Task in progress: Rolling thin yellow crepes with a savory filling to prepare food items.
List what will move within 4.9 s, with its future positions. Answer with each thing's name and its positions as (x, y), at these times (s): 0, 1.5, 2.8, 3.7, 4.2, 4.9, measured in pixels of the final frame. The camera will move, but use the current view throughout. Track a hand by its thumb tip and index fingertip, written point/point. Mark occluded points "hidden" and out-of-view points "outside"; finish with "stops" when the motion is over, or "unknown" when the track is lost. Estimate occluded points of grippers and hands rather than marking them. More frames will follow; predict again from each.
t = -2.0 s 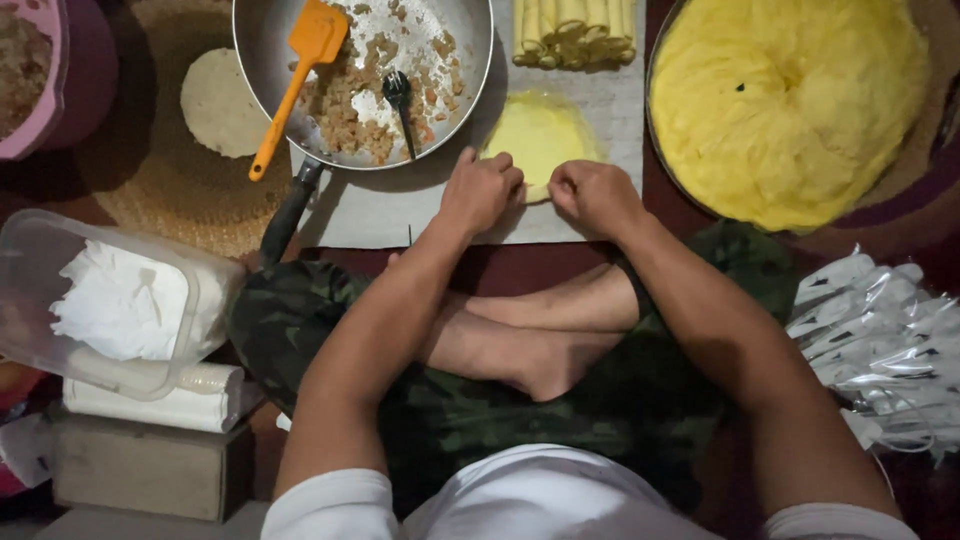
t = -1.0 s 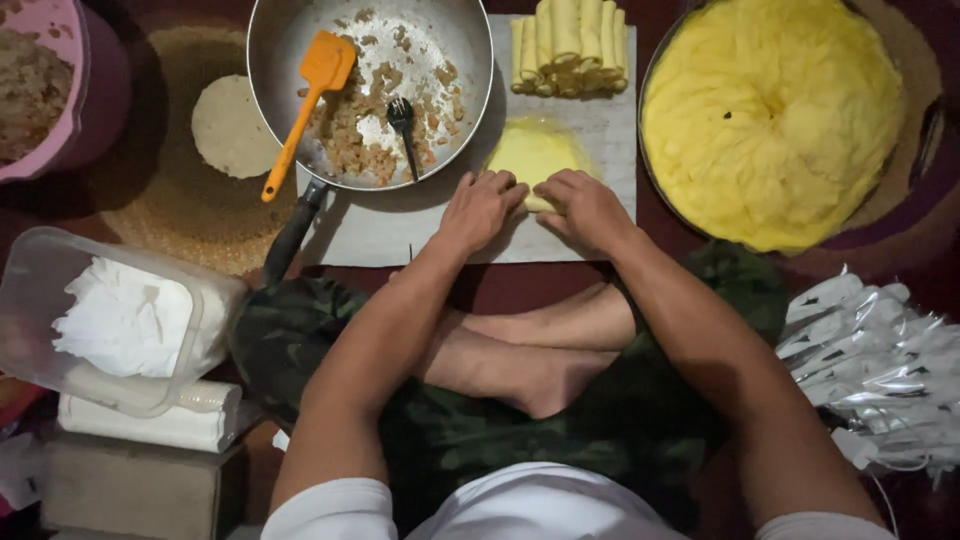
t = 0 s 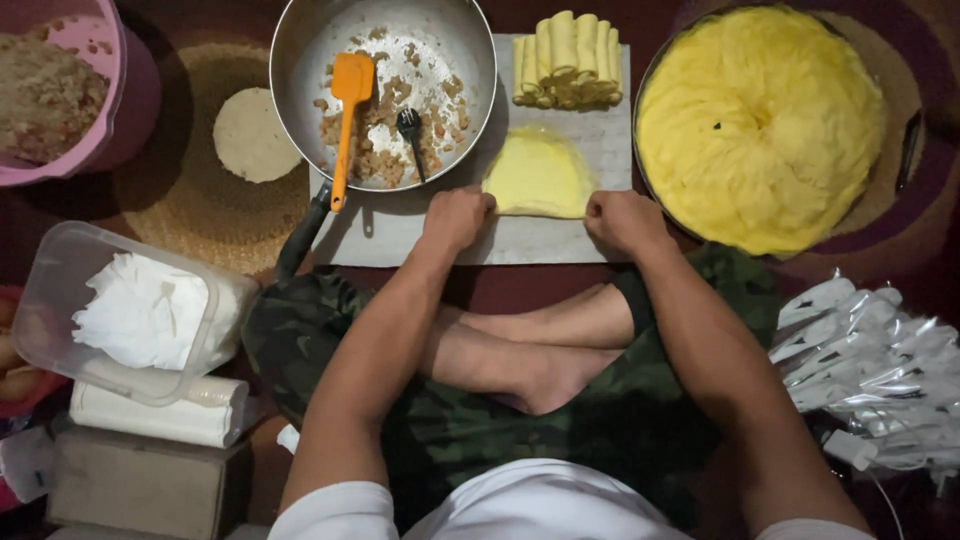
left hand: (485, 207)/(491, 211) (511, 230)/(518, 226) (518, 215)/(511, 187) (520, 193)/(512, 178) (520, 185)/(518, 174) (519, 172)/(520, 160)
right hand: (592, 219)/(595, 221) (547, 230)/(532, 191) (548, 215)/(559, 182) (546, 176)/(554, 157) (544, 192)/(553, 171) (537, 178)/(551, 160)

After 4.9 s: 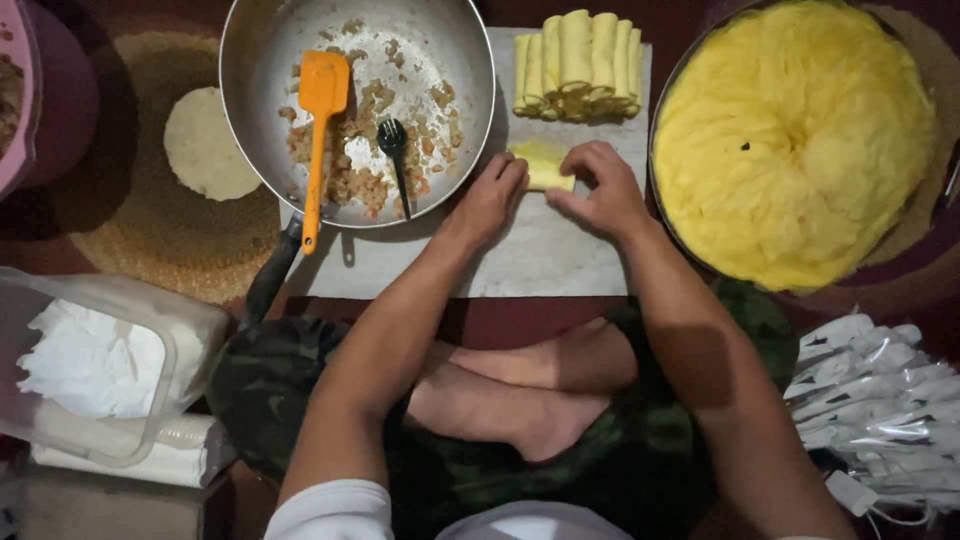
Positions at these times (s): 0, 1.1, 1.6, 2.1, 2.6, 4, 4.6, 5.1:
thin yellow crepe: (543, 168) (554, 161) (556, 157) (555, 173) (554, 167) (543, 227) (642, 58) (604, 12)
left hand: (528, 183)/(528, 169) (539, 152)/(532, 148) (536, 170)/(538, 155) (535, 178)/(540, 160) (536, 182)/(534, 164) (546, 266)/(550, 171) (563, 242)/(546, 154) (552, 241)/(553, 171)
right hand: (547, 192)/(564, 172) (556, 176)/(570, 163) (557, 169)/(564, 146) (557, 181)/(566, 166) (552, 185)/(562, 151) (538, 230)/(529, 207) (619, 73)/(643, 62) (600, 37)/(631, 23)

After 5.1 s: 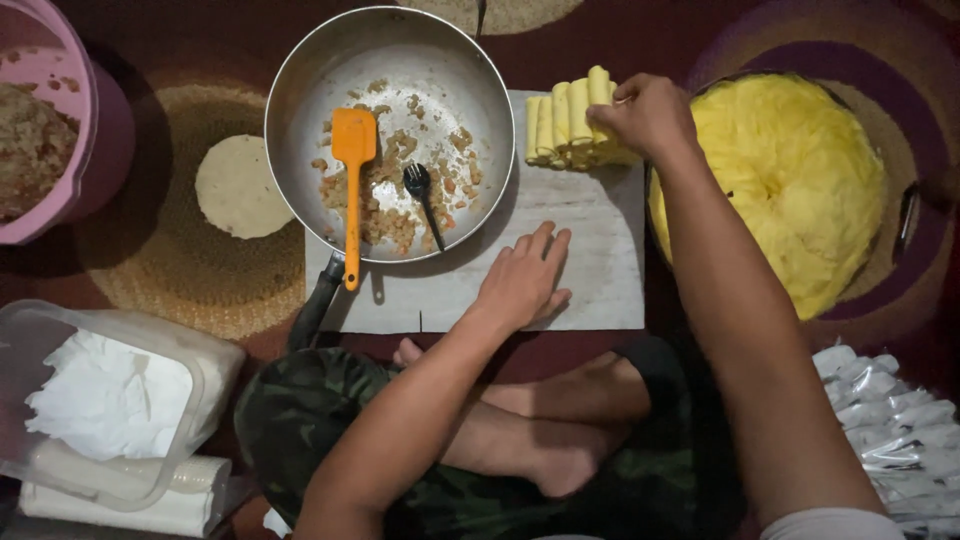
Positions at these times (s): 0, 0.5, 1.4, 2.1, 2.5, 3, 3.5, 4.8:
thin yellow crepe: (600, 98) (525, 107) stops
thin yellow crepe: hidden hidden hidden hidden hidden hidden (810, 181) (746, 224)
left hand: (562, 293)/(562, 229) (560, 294)/(560, 240) (685, 235)/(688, 219) (817, 143)/(801, 142) (820, 143)/(804, 139) (798, 148)/(792, 146) (802, 167)/(799, 159) (730, 175)/(736, 166)
right hand: (597, 117)/(623, 106) (703, 163)/(716, 149) (842, 212)/(849, 202) (845, 215)/(856, 201) (841, 213)/(855, 202) (823, 206)/(837, 199) (818, 207)/(835, 199) (783, 249)/(772, 228)

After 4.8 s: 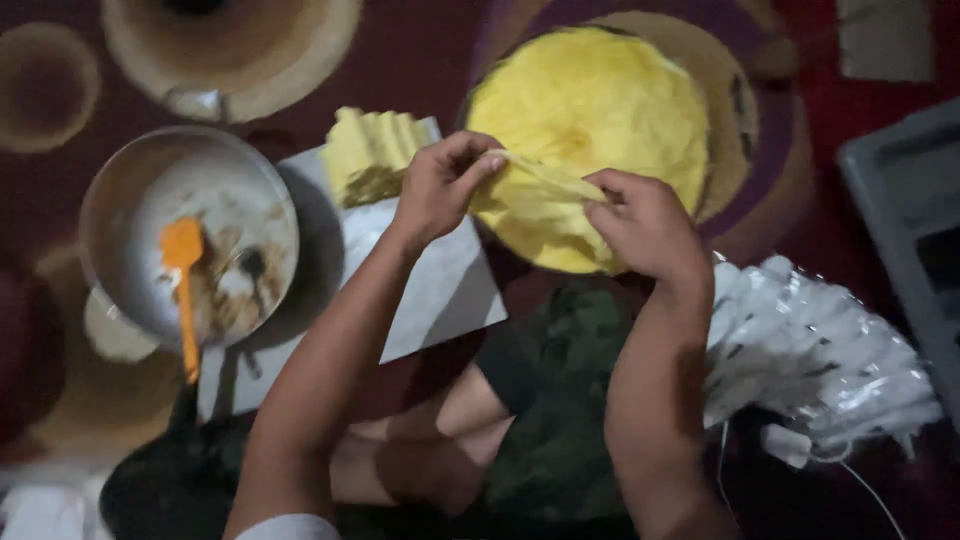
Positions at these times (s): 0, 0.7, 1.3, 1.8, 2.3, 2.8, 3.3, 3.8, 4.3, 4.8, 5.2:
thin yellow crepe: (540, 202) (402, 304) (394, 290) stops
black plastic fork: (255, 278) (255, 278) (255, 278) (255, 278) (261, 282) (277, 245) (268, 324) (268, 305) (273, 316) (364, 281) (433, 310)
left hand: (500, 164)/(504, 153) (392, 244)/(394, 239) (385, 259)/(382, 243) (347, 433)/(341, 403) (360, 408)/(357, 397) (285, 350)/(279, 354) (303, 347)/(308, 343) (298, 350)/(304, 351) (301, 346)/(307, 349) (338, 369)/(344, 374) (330, 365)/(349, 329)
right hand: (587, 212)/(573, 196) (424, 301)/(420, 286) (445, 299)/(442, 281) (399, 318)/(402, 310) (235, 320)/(250, 298) (261, 269)/(265, 258) (250, 344)/(250, 331) (251, 327)/(250, 315) (250, 330)/(245, 321) (351, 307)/(345, 286) (430, 332)/(428, 317)

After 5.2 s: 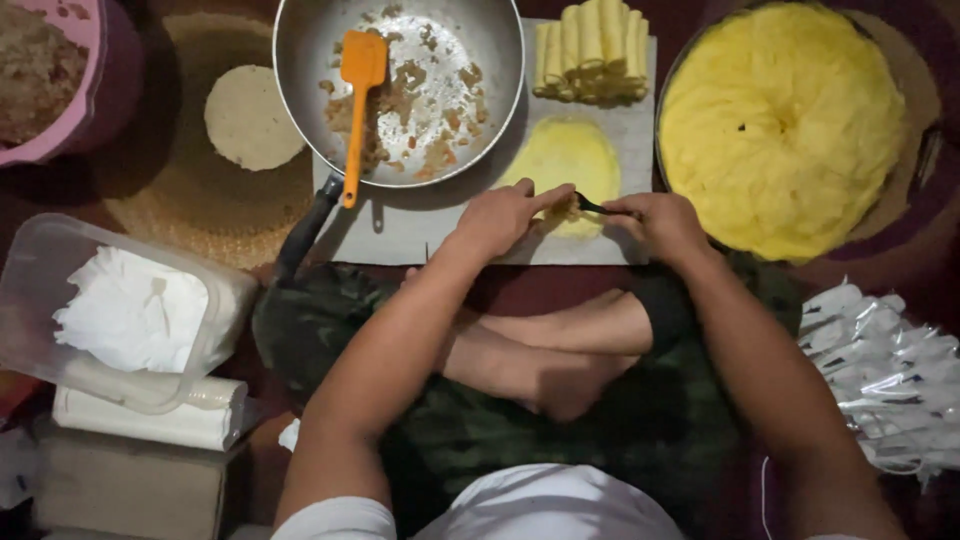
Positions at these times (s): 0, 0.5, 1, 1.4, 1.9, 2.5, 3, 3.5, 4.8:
black plastic fork: (595, 207) (590, 202) (591, 197) (591, 198) (587, 202) (611, 209) (606, 209) (615, 192) (434, 145)
left hand: (532, 219)/(566, 189) (531, 224)/(552, 214) (534, 219)/(565, 206) (537, 225)/(545, 195) (542, 219)/(549, 193) (552, 211)/(551, 197) (582, 206)/(571, 208) (564, 210)/(571, 190) (538, 218)/(535, 210)
right hand: (611, 225)/(610, 210) (617, 220)/(614, 207) (617, 224)/(616, 209) (615, 227)/(618, 211) (613, 228)/(614, 212) (635, 233)/(637, 219) (631, 236)/(632, 223) (639, 220)/(638, 204) (573, 219)/(576, 196)

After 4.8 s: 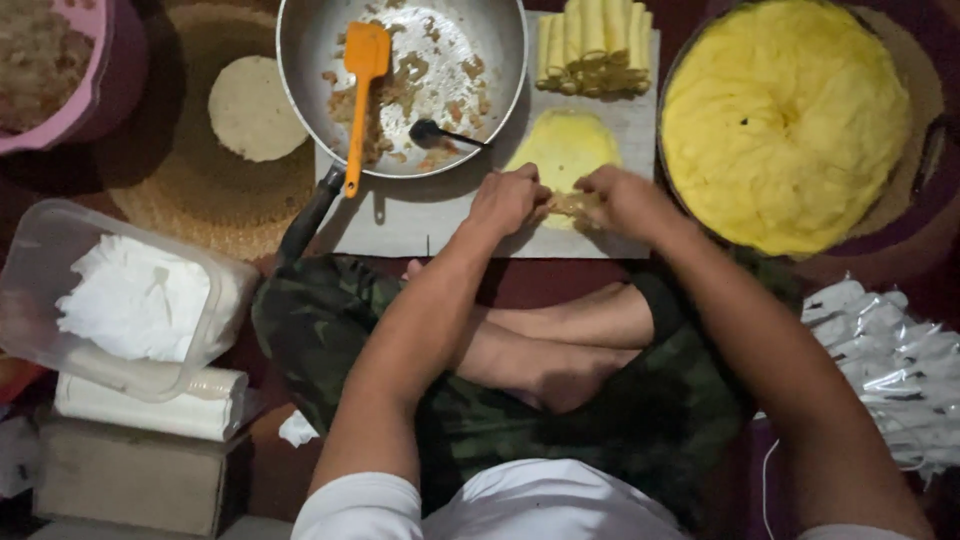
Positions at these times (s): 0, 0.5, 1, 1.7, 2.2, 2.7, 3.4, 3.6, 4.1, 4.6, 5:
left hand: (545, 210)/(542, 202) (536, 207)/(537, 201) (558, 192)/(561, 170) (555, 210)/(556, 204) (537, 203)/(533, 201) (539, 216)/(534, 217) (533, 183)/(533, 173) (546, 187)/(548, 176) (522, 197)/(523, 182) (515, 194)/(514, 189) (542, 198)/(537, 196)
right hand: (581, 209)/(583, 187) (568, 218)/(567, 203) (578, 222)/(583, 180) (581, 220)/(577, 204) (583, 227)/(586, 213) (577, 214)/(586, 206) (596, 194)/(599, 175) (587, 201)/(584, 181) (602, 211)/(606, 190) (614, 193)/(619, 191) (578, 205)/(580, 201)

